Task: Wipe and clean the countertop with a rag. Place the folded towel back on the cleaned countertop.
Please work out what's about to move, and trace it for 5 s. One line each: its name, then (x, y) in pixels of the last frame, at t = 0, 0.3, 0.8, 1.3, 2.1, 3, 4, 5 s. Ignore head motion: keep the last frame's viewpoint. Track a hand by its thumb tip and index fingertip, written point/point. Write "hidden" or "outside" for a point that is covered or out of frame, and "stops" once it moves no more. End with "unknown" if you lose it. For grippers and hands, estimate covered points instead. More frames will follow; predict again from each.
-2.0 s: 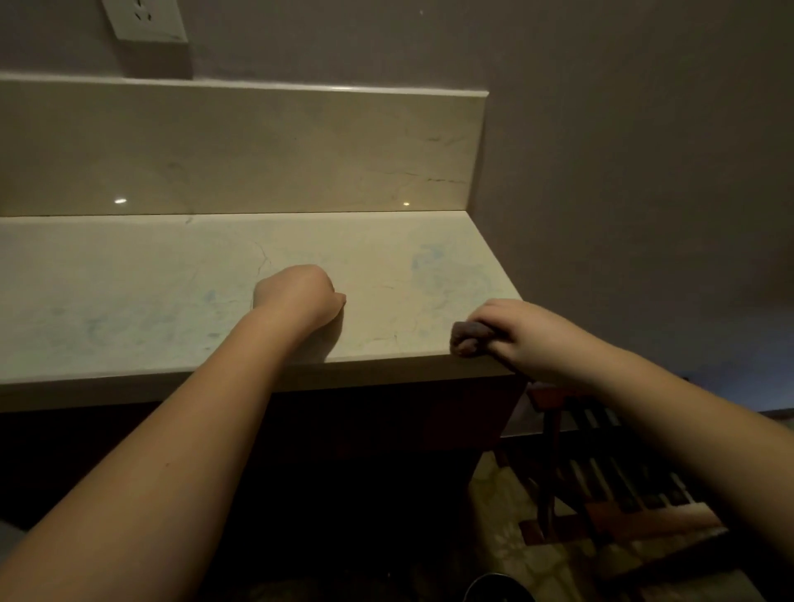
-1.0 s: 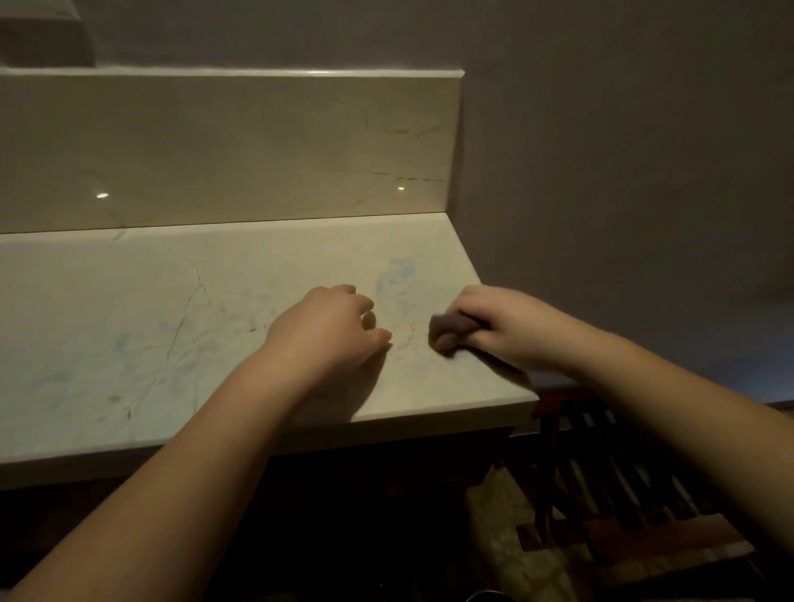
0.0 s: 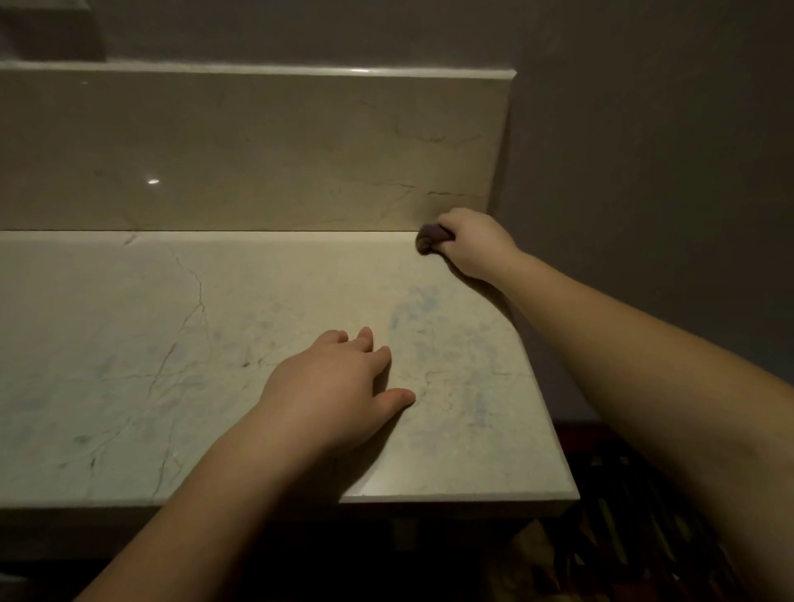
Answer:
small brown rag: (432, 236) (435, 235) (429, 310) outside outside outside outside outside
left hand: (414, 385)/(393, 340) (411, 387)/(392, 342) (411, 385)/(382, 367) (421, 519)/(429, 477) outside outside outside (627, 593)/(610, 586)
right hand: (435, 240)/(437, 238) (436, 238)/(442, 237) (430, 318)/(425, 314) outside outside outside outside outside

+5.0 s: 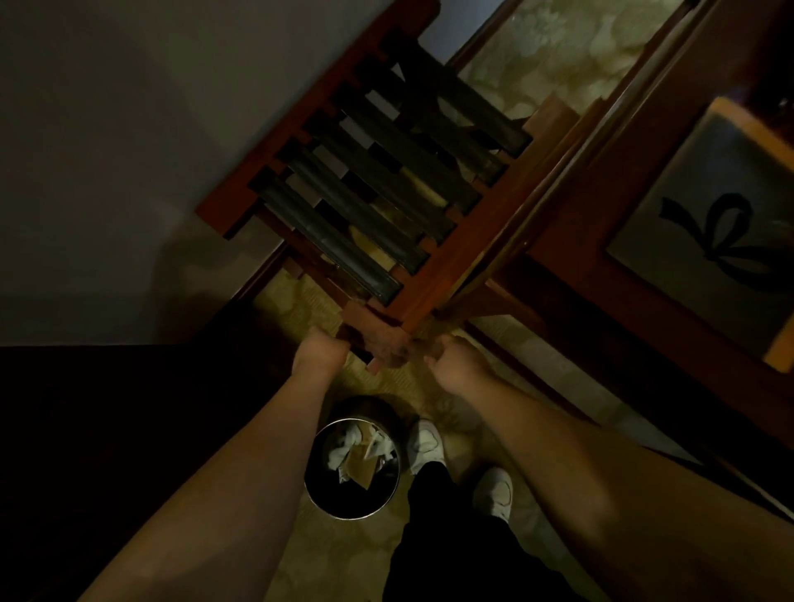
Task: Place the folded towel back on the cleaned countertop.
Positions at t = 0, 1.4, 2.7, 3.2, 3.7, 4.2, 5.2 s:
small brown rag: (385, 339) hidden (461, 381) (461, 381) hidden hidden hidden
left hand: (346, 341)/(335, 344) outside outside unknown
right hand: (425, 352)/(436, 340) outside outside unknown

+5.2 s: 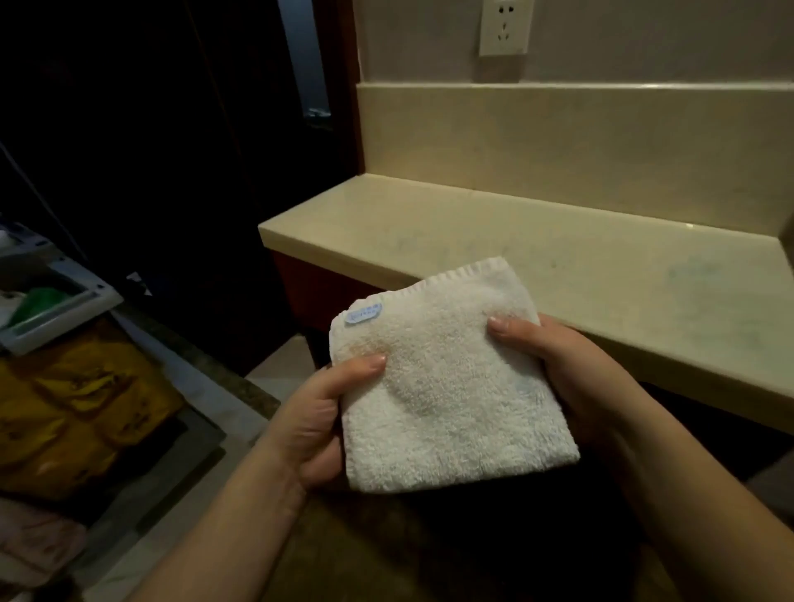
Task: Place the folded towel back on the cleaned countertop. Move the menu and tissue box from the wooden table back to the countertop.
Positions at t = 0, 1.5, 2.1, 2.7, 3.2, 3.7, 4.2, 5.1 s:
folded white towel: (447, 379) (350, 179) (369, 182) stops
left hand: (393, 381)/(416, 342) (334, 168)/(343, 175) (355, 165)/(344, 164) (363, 175)/(364, 173) (359, 163)/(358, 159) (434, 190)/(443, 193) (737, 572)/(749, 564) outside
right hand: (486, 328)/(457, 318) (373, 157)/(380, 167) (392, 170)/(421, 163) (368, 181)/(384, 177) (369, 176)/(387, 172) (489, 240)/(498, 240) outside unknown

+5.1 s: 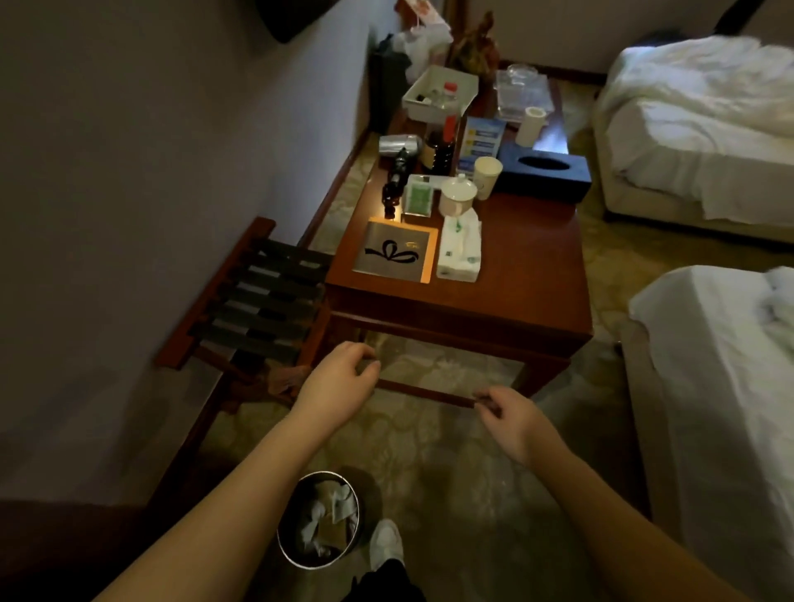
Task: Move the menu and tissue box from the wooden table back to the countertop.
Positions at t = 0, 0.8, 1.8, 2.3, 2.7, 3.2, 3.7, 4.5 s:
gray and orange menu with a bow design: (396, 251) (396, 251) (396, 258) (398, 261) (380, 280) (288, 435) outside hidden
white tissue pack: (460, 246) (460, 246) (460, 246) (461, 243) (448, 243) (374, 334) outside hidden
left hand: (379, 357)/(377, 349) (374, 255)/(370, 258) (382, 271)/(354, 267) (381, 278)/(371, 276) (359, 303)/(351, 301) (266, 508)/(254, 505) outside unknown
right hand: (475, 405)/(469, 393) (485, 281)/(486, 282) (481, 257)/(480, 262) (473, 253)/(480, 252) (463, 249)/(462, 249) (403, 339)/(387, 331) outside unknown

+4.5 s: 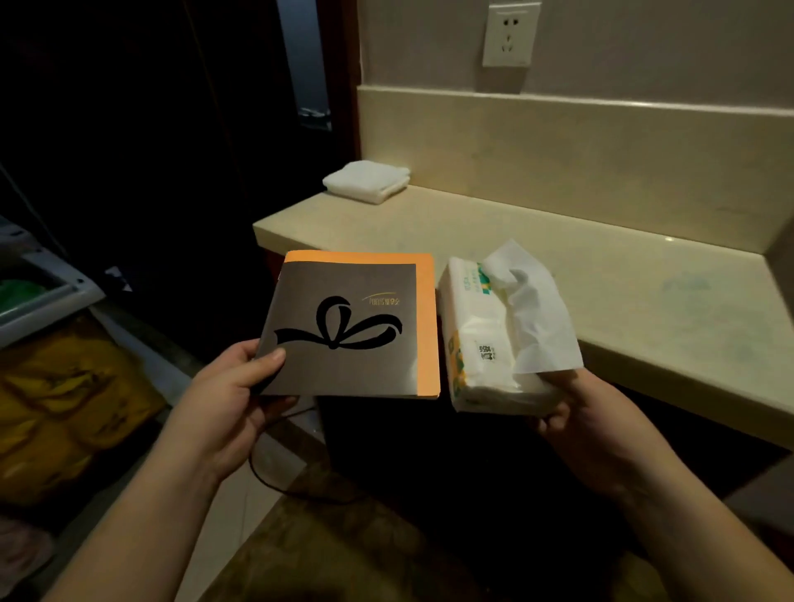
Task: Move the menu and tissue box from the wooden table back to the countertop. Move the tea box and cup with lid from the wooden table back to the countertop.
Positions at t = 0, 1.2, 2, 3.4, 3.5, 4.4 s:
gray and orange menu with a bow design: (349, 325) (310, 216) (319, 219) (303, 209) (303, 209) hidden
white tissue pack: (502, 335) (402, 187) (401, 187) (392, 185) (392, 185) hidden
left hand: (280, 350)/(285, 338) (277, 209)/(276, 204) (302, 223)/(295, 204) (392, 237)/(399, 236) (428, 283)/(433, 282) outside
right hand: (533, 363)/(508, 342) (409, 189)/(405, 196) (407, 189)/(413, 194) (452, 286)/(465, 274) (483, 349)/(498, 332) outside

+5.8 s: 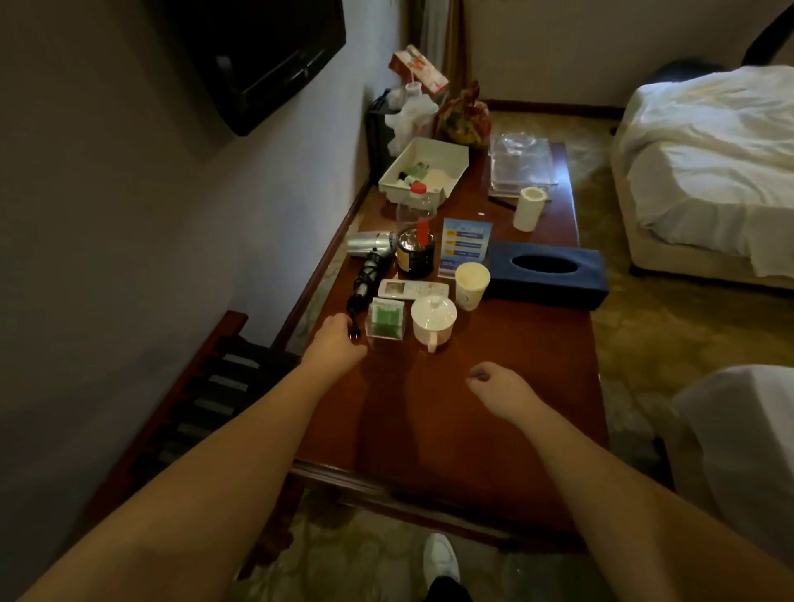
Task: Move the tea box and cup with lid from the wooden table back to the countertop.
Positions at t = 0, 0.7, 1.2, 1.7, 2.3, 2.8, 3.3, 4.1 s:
clear box of green tea bags: (386, 319) (388, 319) (385, 336) (327, 396) outside hidden hidden hidden
white cup with lid: (433, 320) (433, 320) (438, 330) (397, 356) outside outside hidden hidden
left hand: (364, 345)/(353, 322) (383, 330)/(378, 297) (389, 350)/(371, 333) (336, 415)/(308, 397) outside unknown
right hand: (467, 377)/(469, 368) (429, 343)/(427, 343) (441, 342)/(438, 344) (411, 367)/(405, 379) outside outside unknown

